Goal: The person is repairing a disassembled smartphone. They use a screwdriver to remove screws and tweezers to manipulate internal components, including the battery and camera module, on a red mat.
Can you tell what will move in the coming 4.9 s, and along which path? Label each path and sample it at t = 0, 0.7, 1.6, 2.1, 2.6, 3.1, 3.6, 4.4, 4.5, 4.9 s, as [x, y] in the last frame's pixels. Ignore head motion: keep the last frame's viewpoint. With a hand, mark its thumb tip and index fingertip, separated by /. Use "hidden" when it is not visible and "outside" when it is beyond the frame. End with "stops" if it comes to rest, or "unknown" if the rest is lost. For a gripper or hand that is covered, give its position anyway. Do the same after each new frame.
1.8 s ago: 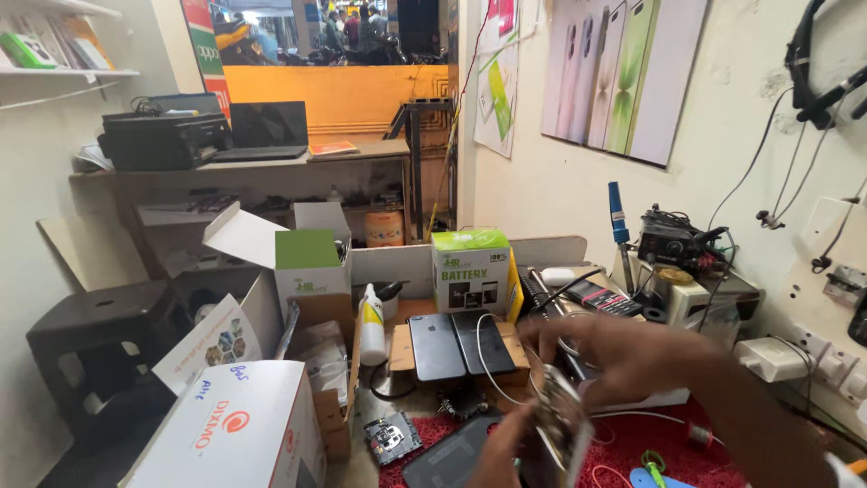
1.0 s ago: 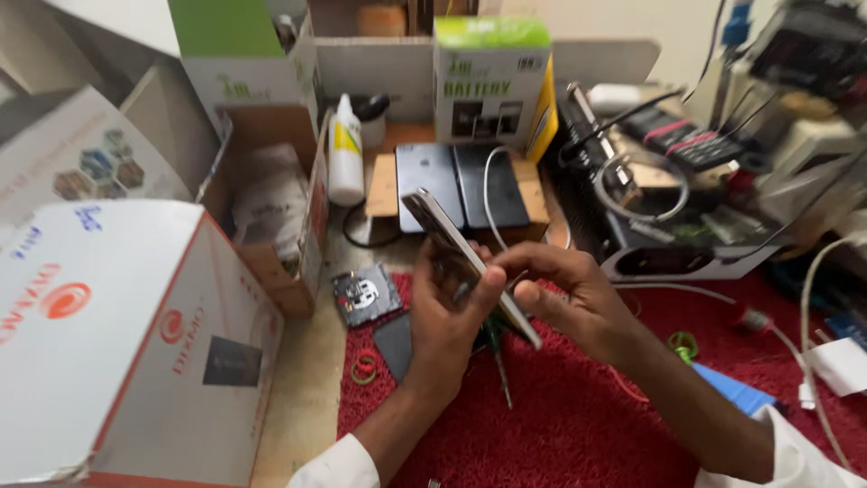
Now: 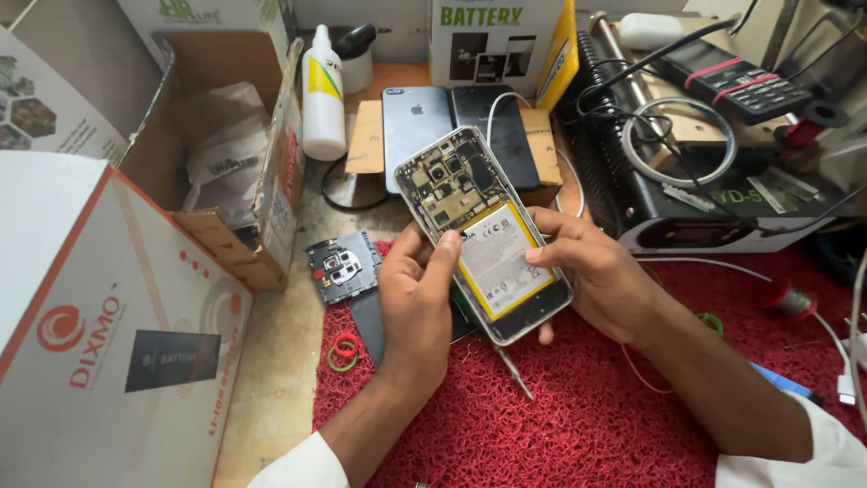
opened Nokia smartphone: [482, 236] [503, 250] [492, 260] [495, 280] [493, 282] [493, 282] [494, 283] stops
left hand: [452, 236]/[463, 216] [485, 258]/[495, 217] [484, 263]/[483, 238] [478, 270]/[483, 242] [473, 284]/[482, 242] [480, 277]/[483, 248] [483, 272]/[483, 247] [487, 276]/[486, 247] stops
right hand: [532, 249]/[491, 230] [514, 252]/[502, 223] [518, 266]/[497, 229] [526, 268]/[495, 243] [523, 267]/[495, 246] [525, 275]/[497, 248] [522, 270]/[497, 249] [523, 273]/[493, 254] [519, 273]/[495, 255] [517, 275]/[493, 259]

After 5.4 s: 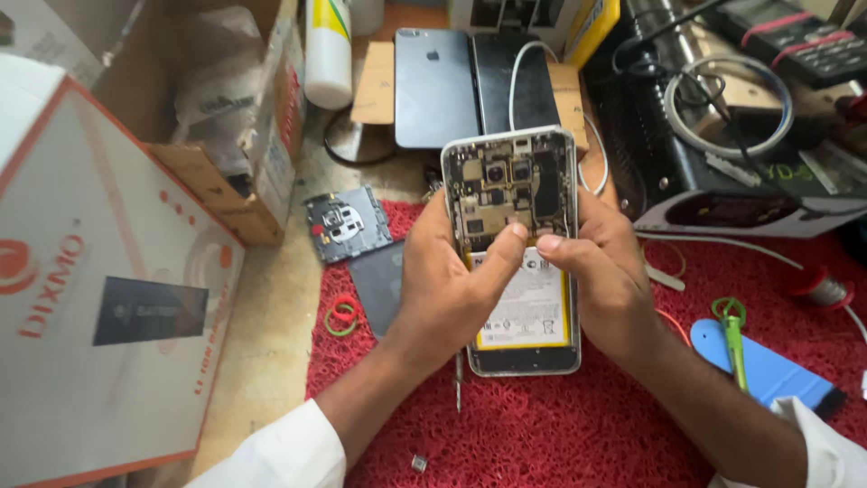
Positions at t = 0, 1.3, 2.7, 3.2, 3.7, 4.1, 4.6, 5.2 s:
metal tweezers: [662, 278] [662, 278] [662, 278] [662, 278] [662, 278] [662, 278] [662, 278] [592, 238]
left hand: [522, 227]/[516, 196] [475, 203]/[517, 190] [513, 237]/[520, 201] [509, 240]/[521, 198] [513, 240]/[522, 202] [498, 216]/[522, 197] [473, 200]/[517, 202] [479, 198]/[516, 191]
right hand: [554, 242]/[516, 204] [565, 227]/[521, 212] [570, 229]/[528, 213] [571, 231]/[531, 219] [569, 234]/[530, 215] [568, 233]/[530, 216] [571, 235]/[534, 219] [590, 246]/[582, 229]

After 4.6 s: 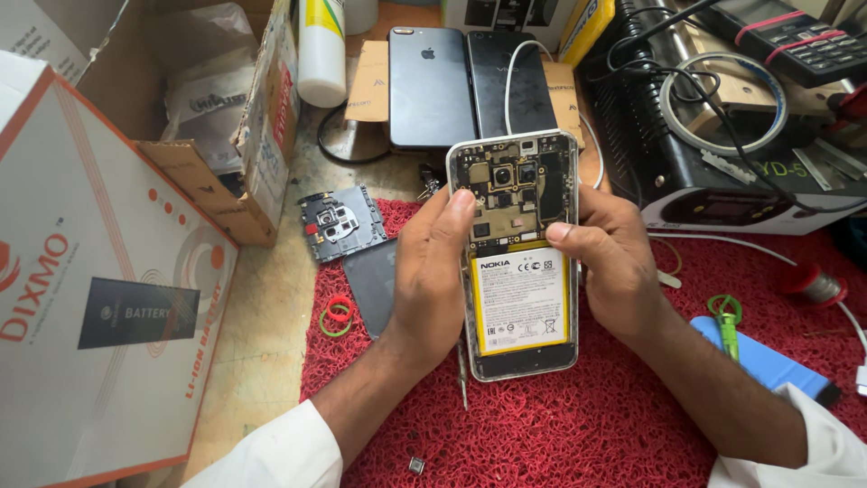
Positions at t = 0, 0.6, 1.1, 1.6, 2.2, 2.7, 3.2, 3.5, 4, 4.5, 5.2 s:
opened Nokia smartphone: [516, 252] [518, 256] [500, 271] [504, 278] [513, 282] stops
metal tweezers: [667, 279] [581, 236] [584, 220] [531, 248] stops
left hand: [463, 199]/[508, 201] [469, 196]/[506, 189] [395, 170]/[518, 175] [423, 173]/[528, 189] [436, 182]/[534, 207] [444, 179]/[541, 210] [449, 180]/[544, 204] [449, 181]/[545, 206] [450, 181]/[544, 219] [457, 185]/[547, 223] [458, 185]/[547, 227]
right hand: [562, 233]/[526, 217] [582, 243]/[573, 227] [594, 230]/[583, 206] [524, 261]/[527, 231] [528, 267]/[531, 242] [526, 265]/[527, 241] [528, 266]/[529, 250] stops

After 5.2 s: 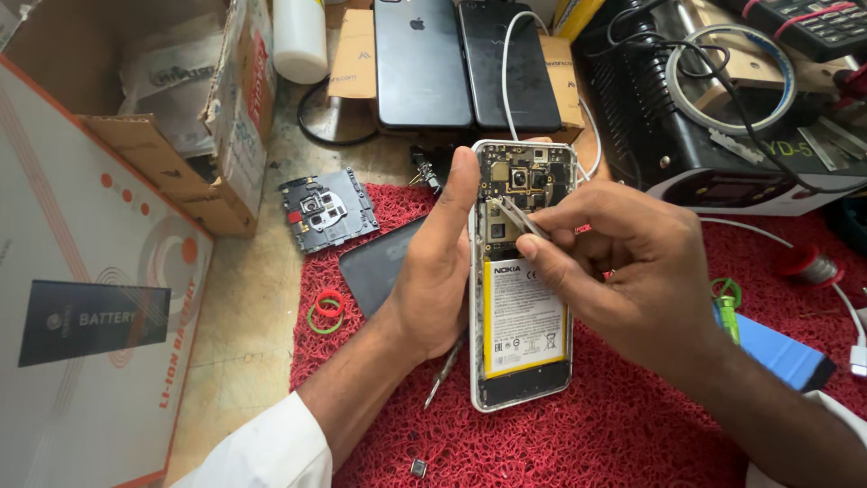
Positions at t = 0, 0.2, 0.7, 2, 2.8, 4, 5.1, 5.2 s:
opened Nokia smartphone: [523, 271] [521, 271] [522, 268] [540, 275] [471, 184] [542, 209] [542, 242] [546, 241]
metal tweezers: [539, 235] [539, 234] [545, 234] [588, 233] hidden [641, 283] [649, 203] [651, 218]
left hand: [458, 163]/[556, 210] [457, 165]/[554, 206] [445, 157]/[554, 189] [458, 153]/[574, 160] [459, 169]/[478, 132] [361, 149]/[482, 130] [435, 165]/[505, 178] [433, 166]/[504, 175]
right hand: [532, 246]/[532, 237] [532, 247]/[533, 238] [540, 249]/[543, 242] [556, 237]/[559, 209] [517, 203]/[528, 163] [573, 257]/[581, 226] [642, 202]/[639, 166] [659, 203]/[640, 180]

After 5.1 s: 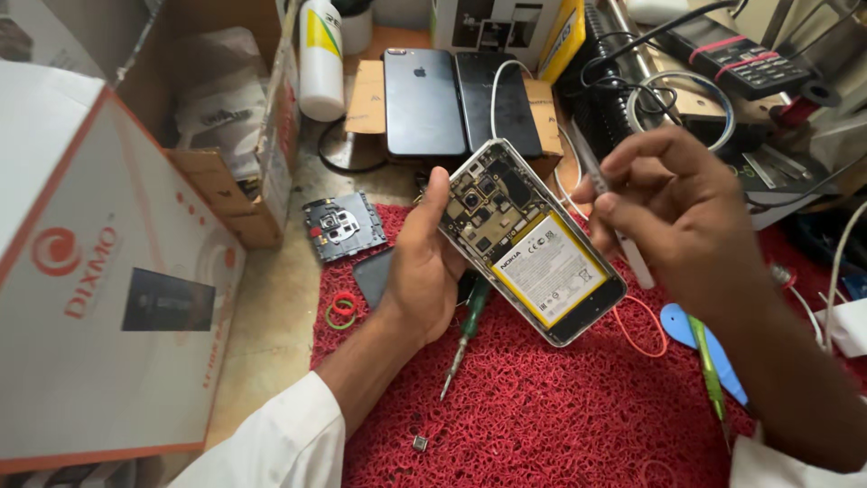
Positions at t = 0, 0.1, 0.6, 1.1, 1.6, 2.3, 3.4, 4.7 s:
opened Nokia smartphone: [526, 240] [528, 239] [530, 242] [536, 239] stops
metal tweezers: [610, 206] [610, 216] [633, 207] [638, 229] [642, 212] [645, 216] [642, 216] [633, 224]
left hand: [436, 177]/[494, 188] [435, 177]/[493, 186] [446, 183]/[519, 201] [452, 191]/[542, 214] [454, 199]/[545, 224] [456, 204]/[548, 231] [458, 196]/[544, 212] [458, 196]/[542, 209]
right hand: [604, 205]/[600, 176] [615, 204]/[599, 185] [594, 237]/[555, 225] [587, 244]/[562, 216] [594, 231]/[567, 215] [597, 221]/[566, 218] [613, 215]/[571, 225] [594, 224]/[556, 217]

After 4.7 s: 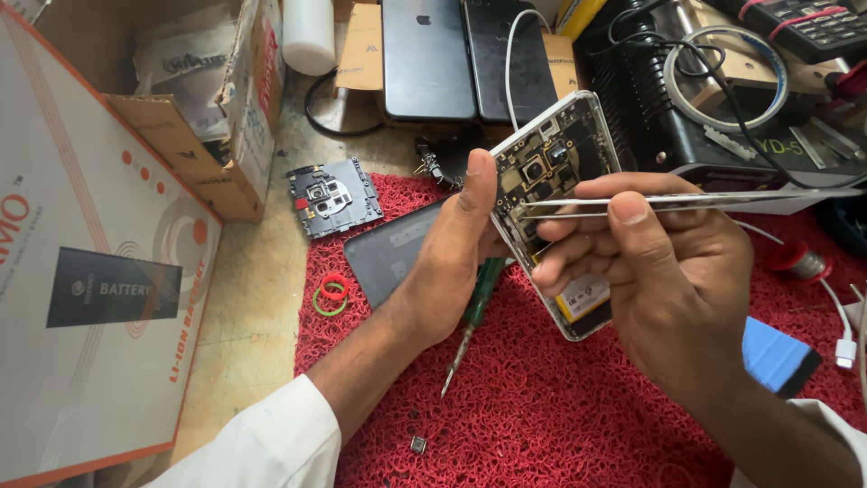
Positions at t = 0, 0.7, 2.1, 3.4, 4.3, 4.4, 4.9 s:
right hand: [636, 201]/[586, 191] [642, 193]/[593, 186] [636, 194]/[588, 190] [629, 196]/[586, 202] [633, 204]/[591, 211] stops

